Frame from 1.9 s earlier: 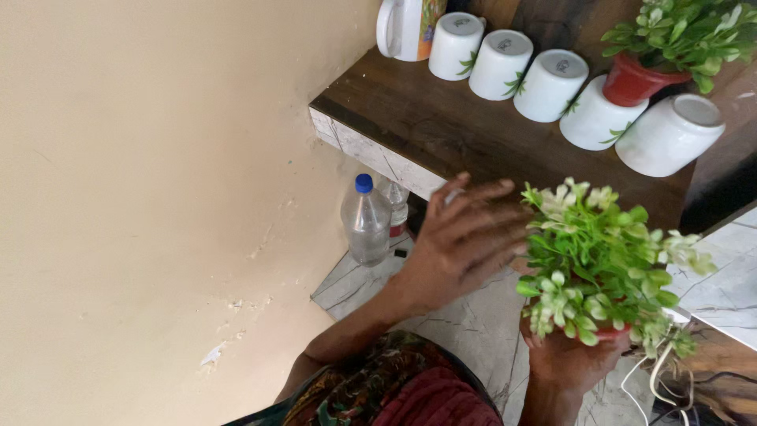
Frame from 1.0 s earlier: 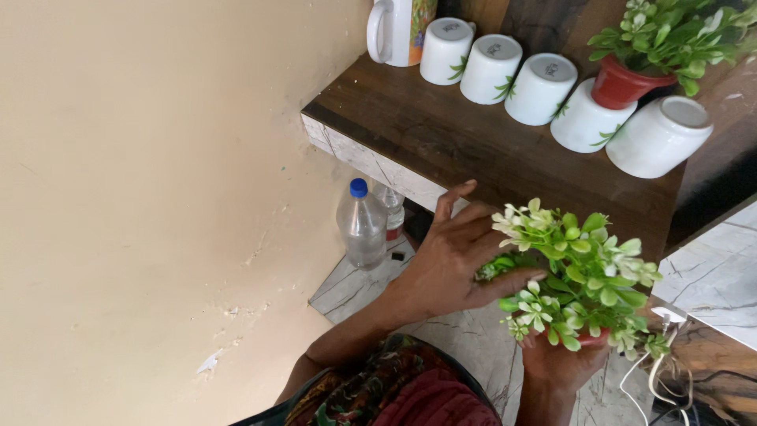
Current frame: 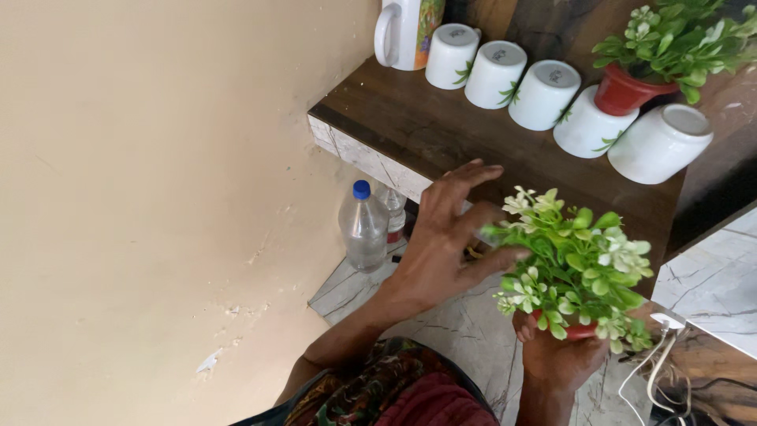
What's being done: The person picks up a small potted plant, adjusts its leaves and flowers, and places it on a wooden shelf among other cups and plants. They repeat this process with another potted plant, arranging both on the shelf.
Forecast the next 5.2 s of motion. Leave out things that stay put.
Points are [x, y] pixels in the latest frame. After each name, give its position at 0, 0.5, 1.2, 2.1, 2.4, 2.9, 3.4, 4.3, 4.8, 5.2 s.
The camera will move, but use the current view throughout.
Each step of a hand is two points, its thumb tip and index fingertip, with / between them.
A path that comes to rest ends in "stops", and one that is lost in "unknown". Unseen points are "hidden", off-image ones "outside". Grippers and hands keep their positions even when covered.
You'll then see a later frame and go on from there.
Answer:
small leafy plant in red pot: [574, 275] [563, 285] [548, 281] [568, 262] [567, 256] [558, 257] [541, 253] [521, 258] [522, 261] [531, 255]
left hand: [518, 262]/[498, 227] [534, 274]/[531, 225] [525, 269]/[529, 242] [510, 260]/[514, 238] [536, 323]/[551, 313] [511, 260]/[515, 236] [481, 238]/[479, 195] [515, 301]/[512, 220] [457, 230]/[447, 207] [517, 290]/[517, 248]
right hand: [612, 321]/[565, 294] [607, 323]/[567, 290] [543, 307]/[536, 275] [566, 326]/[542, 273] [555, 299]/[536, 285] [545, 308]/[539, 269] [521, 303]/[539, 268] [492, 302]/[556, 271] [497, 297]/[567, 279] [493, 296]/[565, 280]

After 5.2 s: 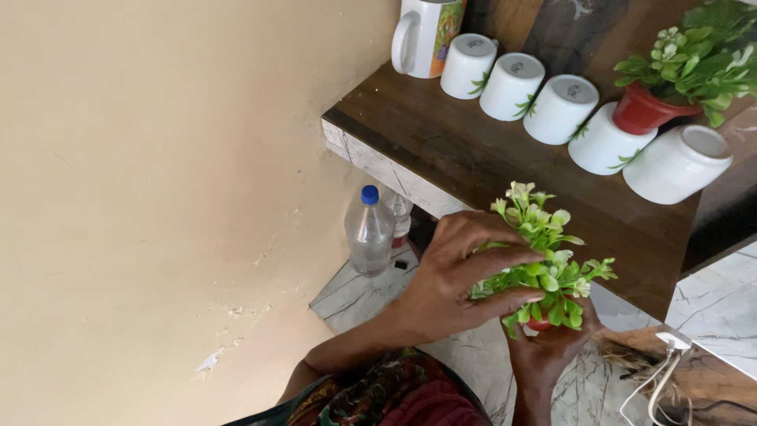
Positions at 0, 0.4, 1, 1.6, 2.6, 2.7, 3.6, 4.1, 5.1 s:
small leafy plant in red pot: [542, 267] [549, 265] [536, 263] [545, 268] [653, 278] [699, 243] [612, 171] [598, 194] [610, 169]
left hand: [531, 303]/[533, 261] [479, 273]/[476, 250] [490, 263]/[490, 250] [526, 295]/[534, 279] [524, 266]/[516, 240] [525, 251]/[522, 197] [562, 213]/[563, 121] [549, 224]/[554, 159] [554, 230]/[560, 150]
right hand: [501, 306]/[576, 295] [507, 305]/[592, 292] [500, 307]/[582, 288] [509, 310]/[589, 298] [570, 301]/[692, 313] [597, 282]/[739, 296] [572, 230]/[587, 200] [609, 227]/[631, 195] [686, 225]/[678, 231]

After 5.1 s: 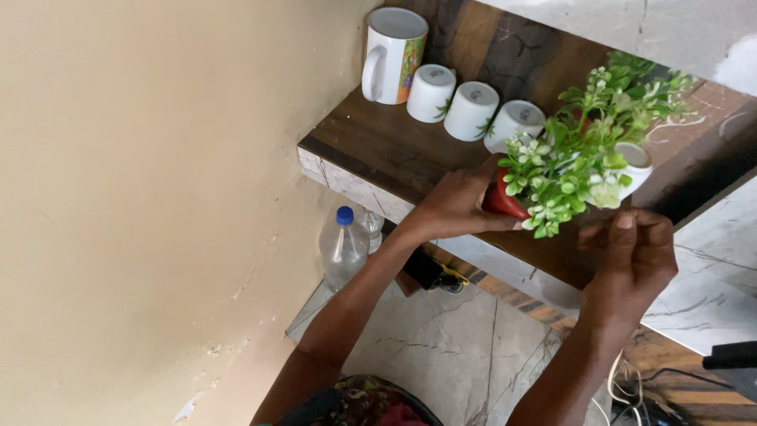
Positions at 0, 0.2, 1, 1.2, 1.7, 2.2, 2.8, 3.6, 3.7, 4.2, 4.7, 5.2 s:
small leafy plant in red pot: [559, 174] [560, 182] [553, 180] [546, 177] [544, 186] [539, 184] stops
left hand: [520, 229]/[517, 160] [512, 230]/[516, 167] [521, 232]/[510, 134] [509, 226]/[519, 182] [506, 227]/[511, 165] [505, 228]/[508, 191] [498, 229]/[510, 194] [504, 227]/[511, 167] [503, 228]/[512, 180] [499, 229]/[511, 188] [507, 226]/[512, 165] [503, 228]/[513, 170]
right hand: [623, 214]/[618, 220] [564, 220]/[565, 211] [544, 230]/[544, 221] [542, 230]/[541, 228] [604, 207]/[589, 207] [597, 215]/[592, 206] [612, 217]/[593, 204] [567, 229]/[575, 211] [557, 235]/[578, 212] [550, 239]/[567, 219] [561, 239]/[571, 224] [568, 238]/[570, 223]

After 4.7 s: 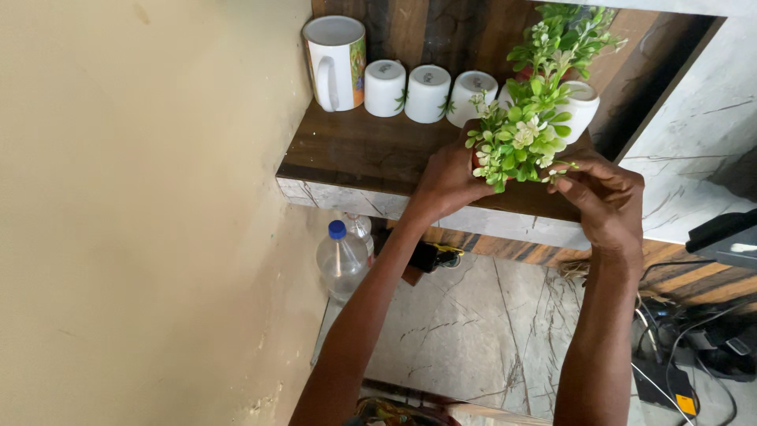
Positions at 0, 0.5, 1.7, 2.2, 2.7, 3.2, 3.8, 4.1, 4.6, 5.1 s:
left hand: [505, 186]/[490, 132] [502, 188]/[492, 136] [502, 187]/[492, 131] [500, 192]/[496, 169] [503, 189]/[490, 136] [500, 188]/[490, 138] [499, 187]/[489, 136] [504, 186]/[488, 130] [500, 185]/[492, 141] [506, 185]/[490, 133]
right hand: [557, 179]/[560, 164] [562, 177]/[559, 163] [566, 172]/[569, 160] [570, 166]/[568, 156] [571, 163]/[565, 155] [562, 173]/[566, 153] [562, 168]/[564, 156] stops

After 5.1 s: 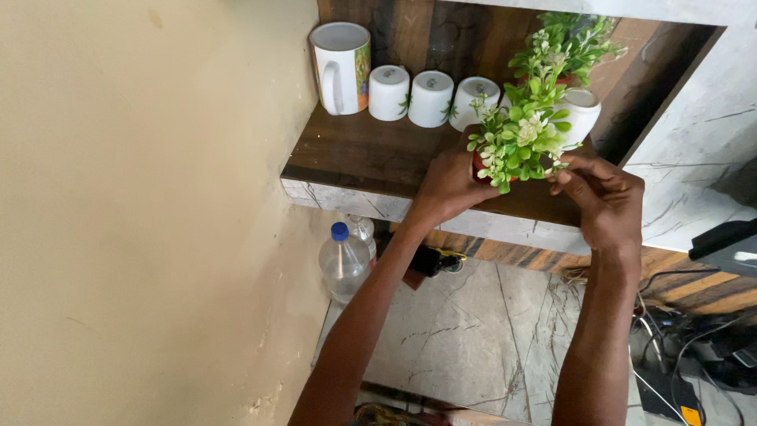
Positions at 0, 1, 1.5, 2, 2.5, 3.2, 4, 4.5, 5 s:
small leafy plant in red pot: [519, 137] [520, 135] [522, 126] [517, 118] stops
left hand: [508, 189]/[494, 137] [508, 186]/[501, 157] [511, 181]/[503, 149] [512, 174]/[502, 151] [515, 176]/[503, 150] [516, 177]/[500, 156] [515, 179]/[502, 156] [519, 178]/[505, 156] [515, 176]/[500, 150]
right hand: [559, 173]/[561, 160] [559, 174]/[552, 164] [555, 174]/[546, 160] [543, 170]/[539, 151] [551, 174]/[543, 147] [562, 164]/[556, 146] [571, 162]/[577, 126] [562, 170]/[564, 145] [556, 171]/[562, 158]

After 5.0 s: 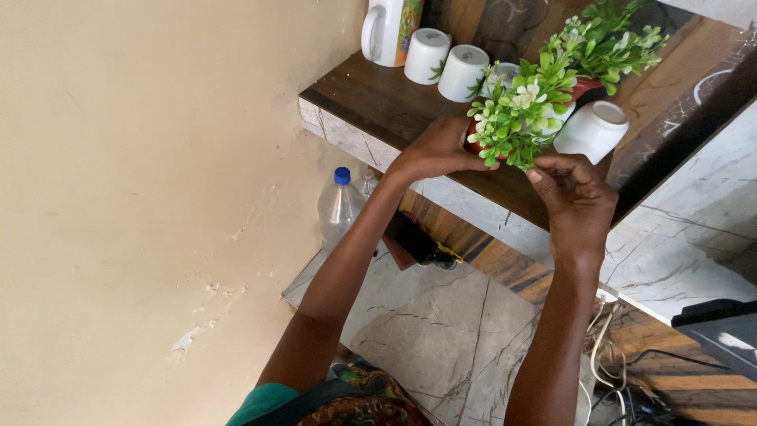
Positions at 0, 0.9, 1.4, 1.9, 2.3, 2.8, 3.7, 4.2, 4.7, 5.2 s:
left hand: [495, 169]/[493, 142] [493, 171]/[492, 144] [490, 170]/[496, 127] [492, 171]/[491, 139] [492, 170]/[491, 134] [493, 173]/[495, 129] [496, 173]/[494, 131] [496, 174]/[495, 107] [492, 174]/[495, 107] [491, 173]/[492, 113]
right hand: [531, 173]/[541, 161] [531, 172]/[531, 156] [537, 173]/[531, 163] [526, 176]/[531, 166] [540, 173]/[545, 163] [558, 168]/[583, 149] [525, 169]/[529, 163] [548, 164]/[538, 170] [532, 167]/[531, 159] [539, 166]/[528, 185]

